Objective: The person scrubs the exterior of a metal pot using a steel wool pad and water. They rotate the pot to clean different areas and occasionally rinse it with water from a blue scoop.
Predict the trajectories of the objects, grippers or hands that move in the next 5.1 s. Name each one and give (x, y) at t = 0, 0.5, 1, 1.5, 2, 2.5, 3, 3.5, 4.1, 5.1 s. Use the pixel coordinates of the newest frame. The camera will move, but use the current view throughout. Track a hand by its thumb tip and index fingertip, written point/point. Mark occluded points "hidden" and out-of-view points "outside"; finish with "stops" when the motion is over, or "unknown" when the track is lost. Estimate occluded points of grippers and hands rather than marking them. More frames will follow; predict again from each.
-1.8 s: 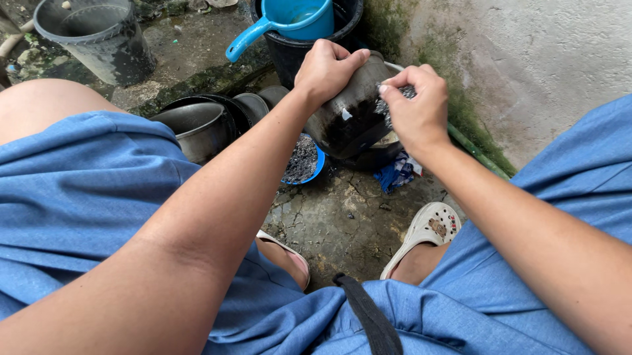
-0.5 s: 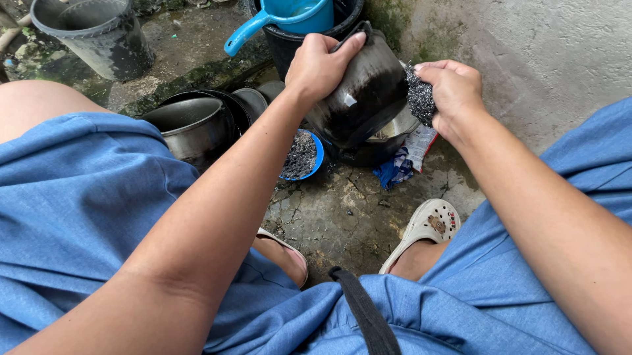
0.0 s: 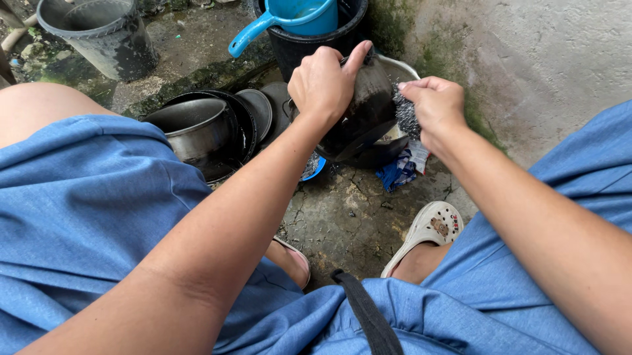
steel wool pad: (407, 112) (403, 117) (389, 104) (396, 110) (402, 110) (392, 108) (399, 108) (394, 107) (397, 106) (387, 109)
left hand: (368, 45)/(337, 63) (369, 44)/(339, 70) (363, 39)/(333, 59) (361, 42)/(334, 64) stops

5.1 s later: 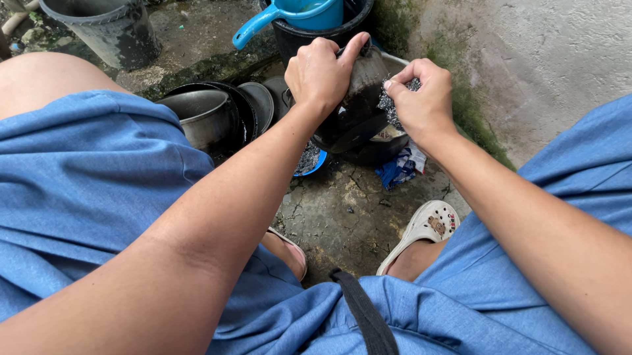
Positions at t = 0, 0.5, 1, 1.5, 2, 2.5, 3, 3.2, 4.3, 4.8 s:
soot-blackened metal pot: (355, 103) (355, 99) (356, 99) (352, 97) (355, 99) (348, 97) (347, 92) (355, 101) (375, 81) (373, 85)
steel wool pad: (393, 106) (401, 105) (402, 101) (391, 100) (396, 103) (408, 115) (428, 85) (430, 99) (437, 100) (434, 103)
small blue bowl of ash: (309, 159) (309, 159) (309, 159) (309, 159) (309, 159) (309, 159) (309, 159) (309, 159) (299, 135) (307, 159)
left hand: (366, 36)/(338, 63) (366, 34)/(338, 60) (367, 33)/(337, 62) (364, 30)/(337, 62) (362, 32)/(335, 64) (351, 35)/(323, 77) (394, 30)/(352, 53) (401, 13)/(370, 45) (296, 170)/(297, 173) (316, 191)/(319, 187)
right hand: (392, 81)/(400, 84) (392, 81)/(400, 85) (393, 80)/(402, 84) (392, 80)/(401, 84) (390, 80)/(398, 83) (407, 89)/(406, 89) (404, 65)/(395, 40) (402, 70)/(395, 74) (425, 69)/(418, 79) (424, 73)/(416, 84)

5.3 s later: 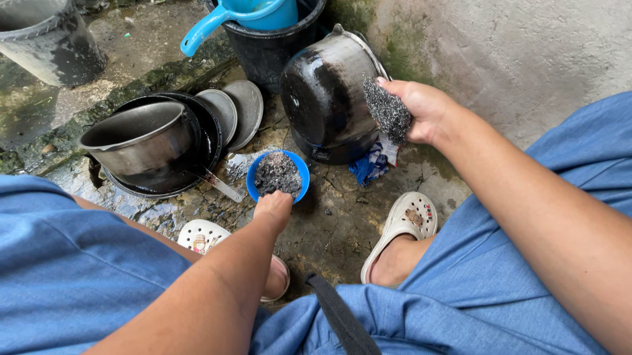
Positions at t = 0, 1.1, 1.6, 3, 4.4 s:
soot-blackened metal pot: (334, 91) (337, 94) (340, 98) (323, 108) (325, 98)
steel wool pad: (387, 110) (382, 108) (385, 112) (425, 97) (395, 62)
left hand: (281, 210)/(284, 207) (327, 46)/(323, 44) (345, 64)/(329, 58) (315, 58)/(312, 70) (313, 36)/(299, 71)
right hand: (381, 80)/(373, 91) (377, 81)/(368, 89) (381, 83)/(372, 90) (401, 64)/(388, 61) (389, 38)/(388, 34)

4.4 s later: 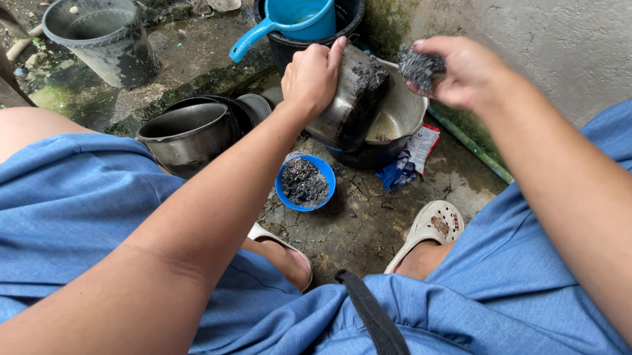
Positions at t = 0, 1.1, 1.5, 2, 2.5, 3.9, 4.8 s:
steel wool pad: (420, 67) (387, 86) (392, 86) (379, 84) (394, 71) (394, 78) (386, 72)
right hand: (415, 45)/(414, 41) (374, 80)/(376, 74) (378, 80)/(379, 73) (374, 86)/(376, 84) (386, 74)/(387, 71) (376, 62)/(375, 56) (373, 53)/(376, 51)

